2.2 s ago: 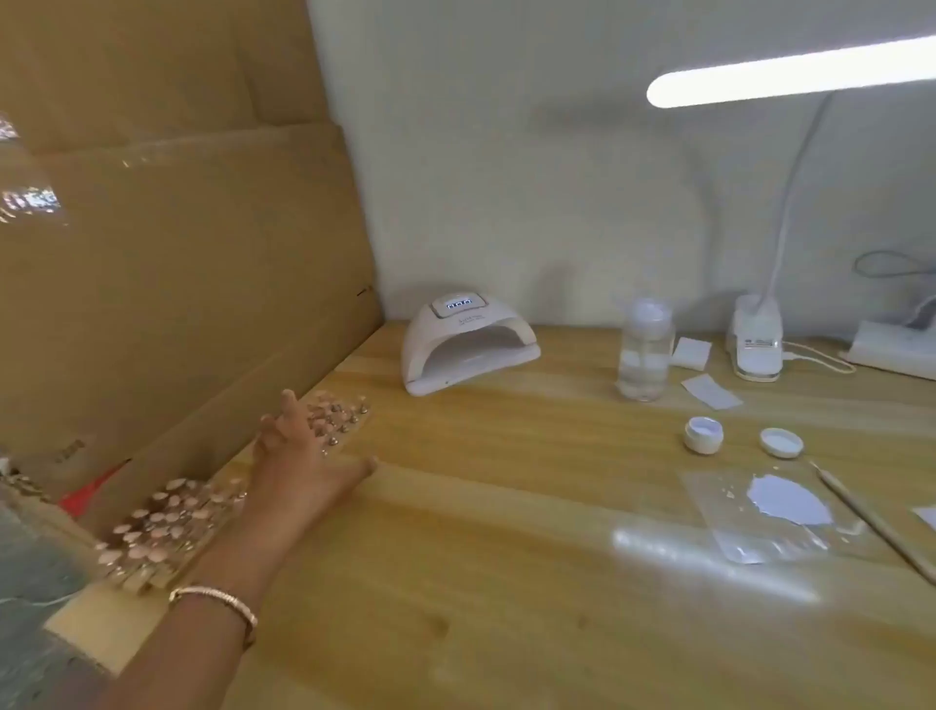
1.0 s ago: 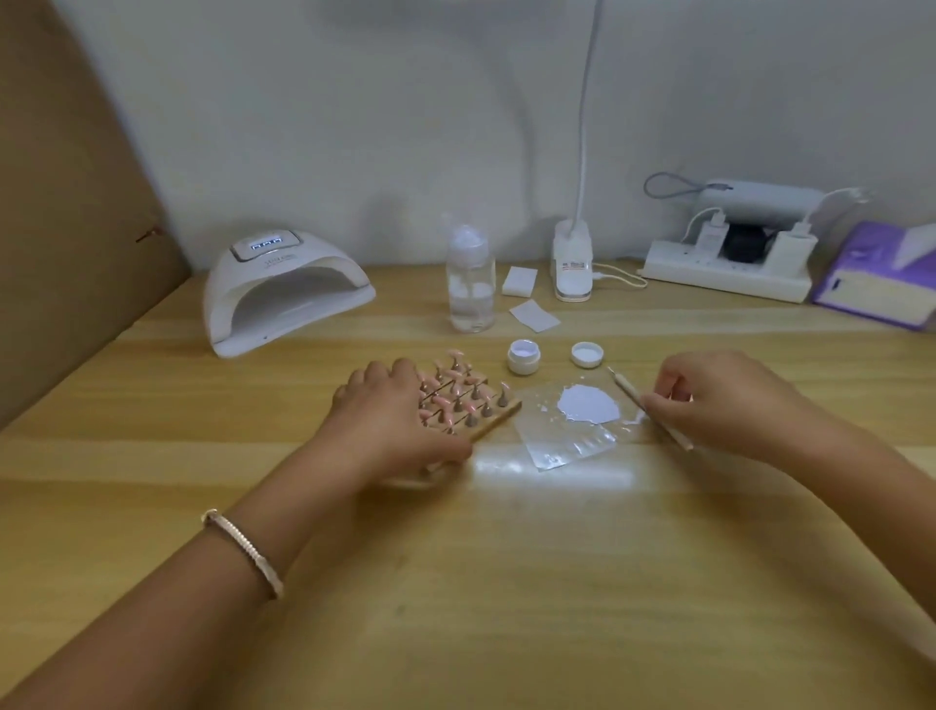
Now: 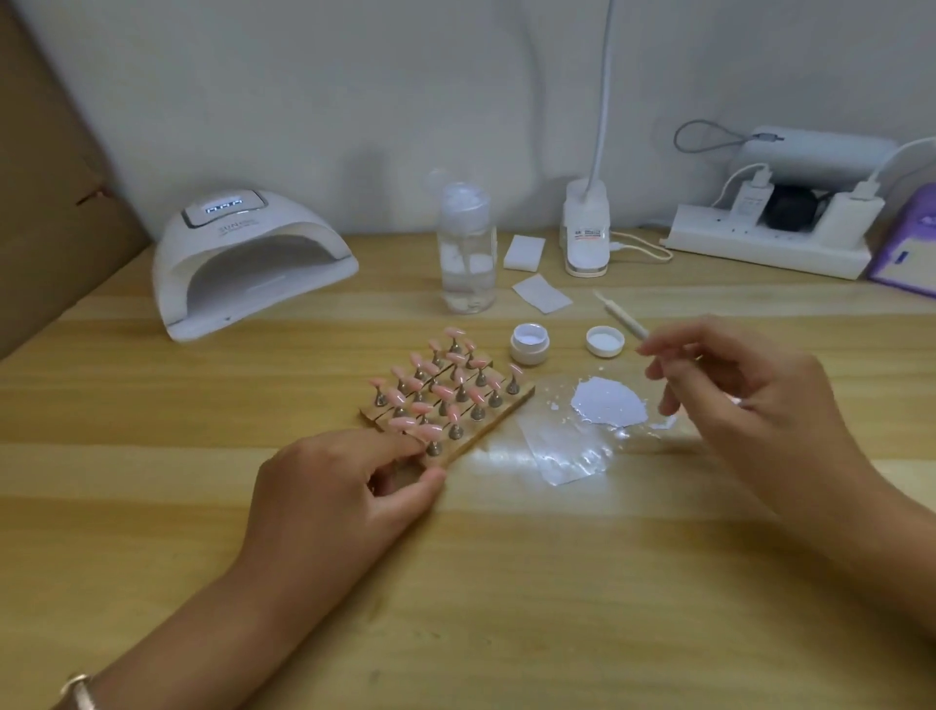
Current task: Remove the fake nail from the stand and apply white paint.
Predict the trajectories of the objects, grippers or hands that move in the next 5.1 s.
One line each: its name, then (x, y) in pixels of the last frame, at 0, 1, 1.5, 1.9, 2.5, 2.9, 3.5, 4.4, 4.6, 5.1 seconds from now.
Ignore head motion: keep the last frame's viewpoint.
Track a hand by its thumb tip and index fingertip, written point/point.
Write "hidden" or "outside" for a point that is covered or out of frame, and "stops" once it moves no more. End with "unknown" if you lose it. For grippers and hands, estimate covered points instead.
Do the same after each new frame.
single wooden stand with pink fake nails: (477, 420) (467, 530) (642, 539) stops
white dotting tool: (655, 343) (744, 362) (742, 350) (728, 358) (713, 362) (723, 362) (718, 362) (702, 369) (702, 370) (711, 365)
pink fake nail on metal holder: (515, 378) (532, 470) (736, 522) (735, 520) (735, 520) (738, 521) (666, 490) (570, 449) stops
pink fake nail on metal holder: (496, 389) (501, 484) (689, 519) stops
clear plastic sheet with white paint: (588, 423) (588, 423) (588, 423) (617, 438) (606, 432) stops
left hand: (445, 474)/(438, 460) (431, 621)/(428, 544) (592, 573)/(577, 534) (609, 481)/(574, 471) (606, 563)/(587, 523) (755, 529)/(714, 513) (718, 523)/(718, 536) (572, 455)/(581, 451) (570, 452)/(581, 444) (569, 457)/(582, 451)
right hand: (659, 355)/(640, 354) (720, 345)/(710, 358) (708, 334)/(718, 345) (689, 341)/(704, 357) (675, 344)/(679, 360) (675, 348)/(684, 362) (678, 347)/(681, 368) (661, 362)/(665, 377) (662, 361)/(668, 379) (671, 353)/(672, 368)

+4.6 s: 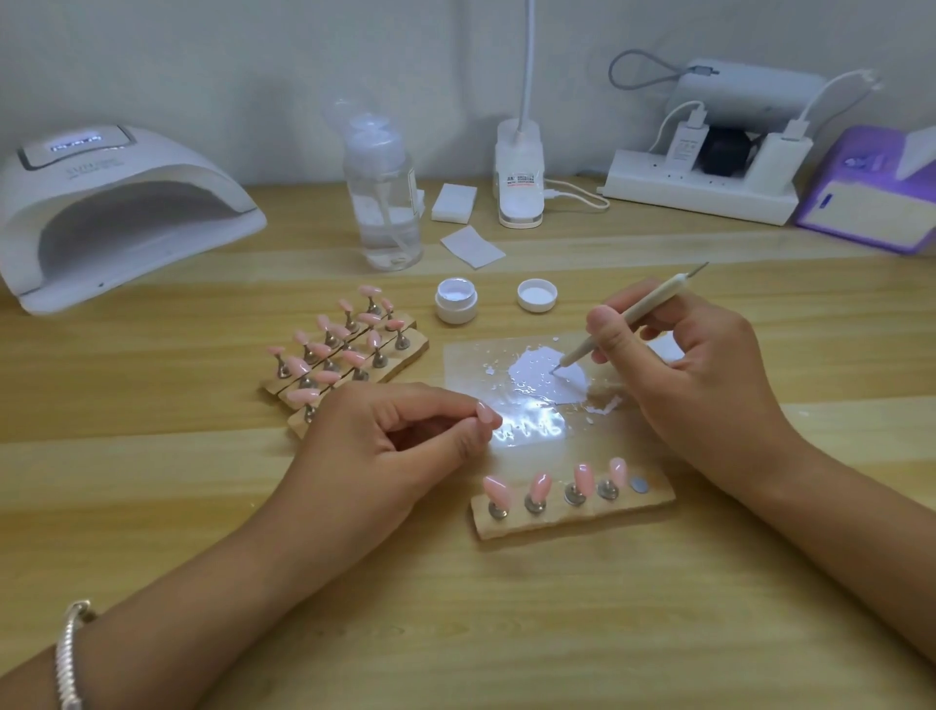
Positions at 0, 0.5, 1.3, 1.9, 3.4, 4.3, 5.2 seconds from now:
white dotting tool: (629, 318) (638, 312) (808, 424) (766, 433) hidden (770, 443) (765, 244)
pink fake nail on metal holder: (487, 416) (486, 416) (555, 458) (568, 476) hidden (577, 492) (590, 508)
left hand: (488, 416)/(501, 406) (488, 422)/(504, 414) (564, 457)/(580, 453) (584, 480)/(595, 492) unknown
right hand: (590, 311)/(595, 330) (598, 301)/(599, 318) (626, 348)/(638, 430) (603, 355)/(628, 441) unknown

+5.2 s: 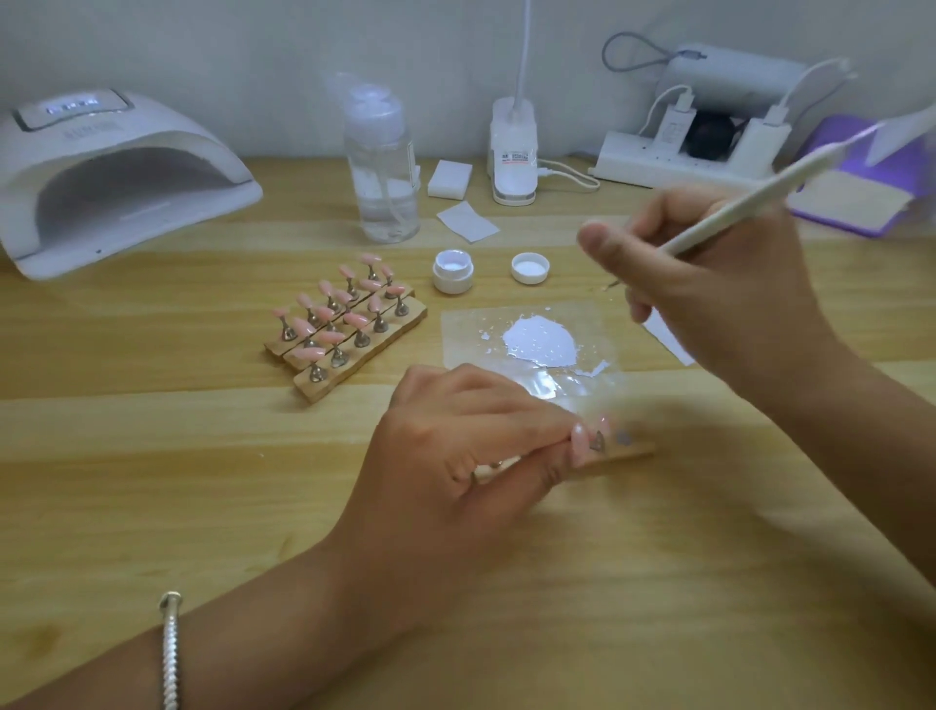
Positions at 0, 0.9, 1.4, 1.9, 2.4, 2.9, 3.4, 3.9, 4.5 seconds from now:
white dotting tool: (739, 209) (760, 360) (742, 380) (736, 377) (732, 372) (776, 310) (578, 263) (764, 383) (736, 392)
pink fake nail on metal holder: (579, 442) (562, 420) (564, 420) (563, 421) stops
left hand: (584, 430)/(591, 438) (571, 420)/(578, 429) (571, 421)/(588, 435) (570, 423)/(589, 439) (565, 422)/(582, 435) (571, 418)/(576, 425) (569, 418)/(576, 420) (562, 414)/(573, 420) (562, 422)/(573, 427)
right hand: (586, 218)/(630, 270) (623, 279)/(662, 383) (598, 304)/(632, 392) (585, 311)/(619, 396) (579, 315)/(612, 396) (656, 230)/(700, 330) (531, 260)/(562, 307) (632, 298)/(658, 399) (598, 329)/(612, 407)

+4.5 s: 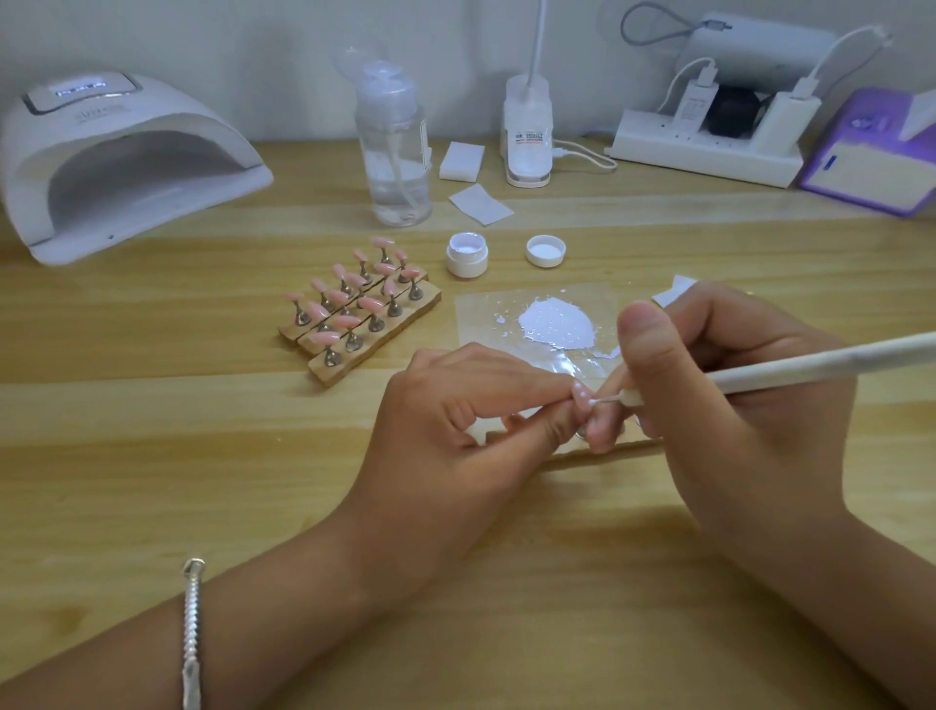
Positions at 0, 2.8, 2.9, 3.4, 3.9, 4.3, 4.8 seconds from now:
white dotting tool: (775, 372) (701, 330) (733, 306) (745, 351) (747, 363) (742, 365) (729, 379)
pink fake nail on metal holder: (581, 398) (587, 364) (613, 340) (658, 401) stops
left hand: (586, 405)/(596, 411) (587, 387)/(601, 337) (597, 402)/(591, 316) (583, 450)/(562, 425) stops
right hand: (626, 308)/(640, 389) (571, 355)/(577, 305) (614, 361)/(636, 279) (646, 402)/(651, 333) (654, 418)/(649, 344) (657, 424)/(645, 348) (645, 432)/(633, 361)

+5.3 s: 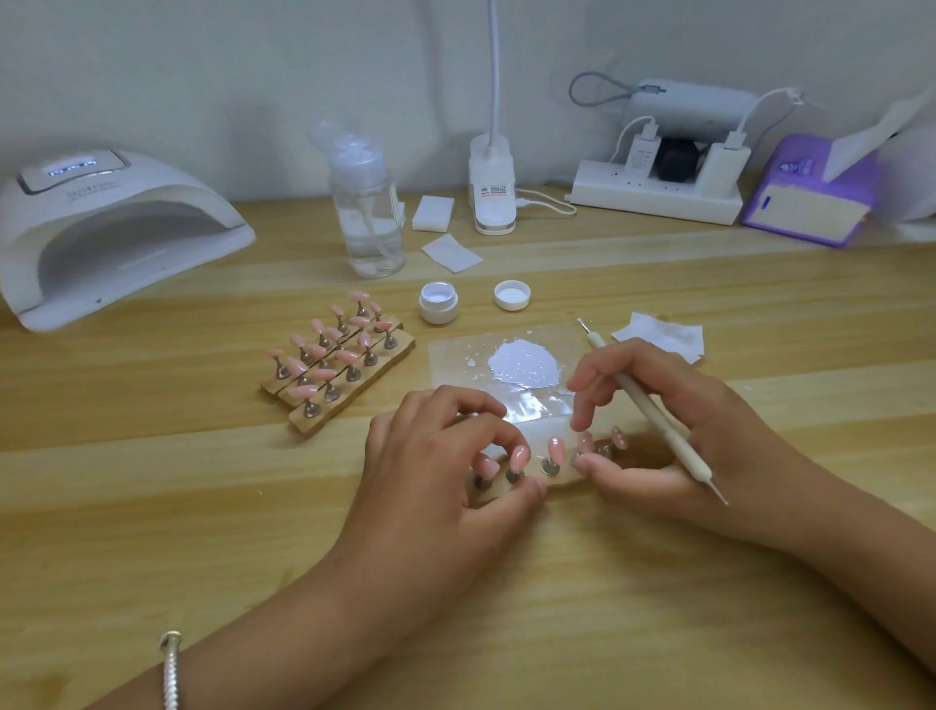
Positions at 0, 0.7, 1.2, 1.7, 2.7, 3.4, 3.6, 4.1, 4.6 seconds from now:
white dotting tool: (652, 411) (640, 382) (639, 302) (617, 337) (690, 316) (682, 375) (684, 372) (676, 370) (692, 371)
pink fake nail on metal holder: (585, 447) (550, 431) (481, 395) (481, 402) (497, 403) (526, 426) (528, 427) (528, 425) (536, 430)
left hand: (550, 488)/(532, 467) (555, 452)/(551, 421) (491, 412)/(499, 413) (484, 409)/(493, 414) (503, 420)/(504, 418) (534, 426)/(545, 429) (531, 430)/(546, 430) (530, 431)/(541, 431) (539, 430)/(547, 414)
right hand: (575, 457)/(571, 388) (548, 440)/(542, 378) (626, 243)/(568, 277) (575, 305)/(562, 346) (594, 268)/(600, 329) (526, 337)/(563, 401) (541, 330)/(562, 403) (537, 317)/(573, 392) (553, 322)/(591, 397)

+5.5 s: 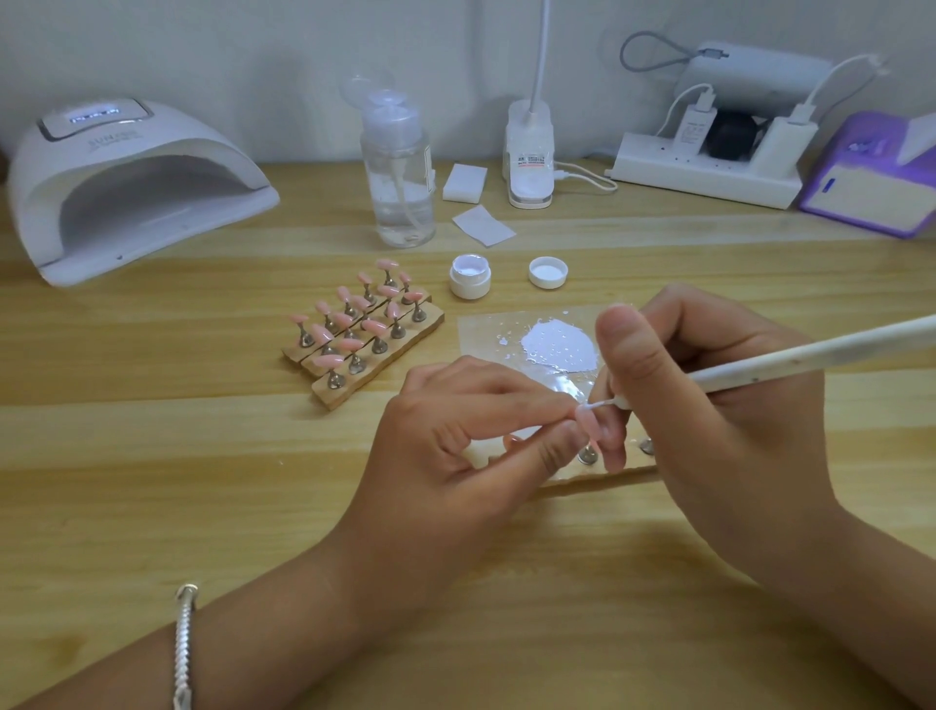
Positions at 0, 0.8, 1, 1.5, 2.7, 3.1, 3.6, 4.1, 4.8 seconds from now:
white dotting tool: (775, 365) (772, 363) (773, 362) (774, 359) (661, 328) (701, 294) (796, 347) (782, 385) (772, 380)
left hand: (592, 417)/(606, 428) (589, 418)/(603, 430) (588, 422)/(602, 434) (588, 420)/(598, 431) (577, 410)/(592, 404) (577, 412)/(590, 407) stops
right hand: (600, 305)/(622, 389) (604, 314)/(619, 396) (603, 318)/(618, 395) (600, 318)/(615, 395) (618, 286)/(588, 337) (682, 237)/(612, 277) (663, 276)/(645, 364) (653, 306)/(636, 392) (634, 310)/(623, 395)

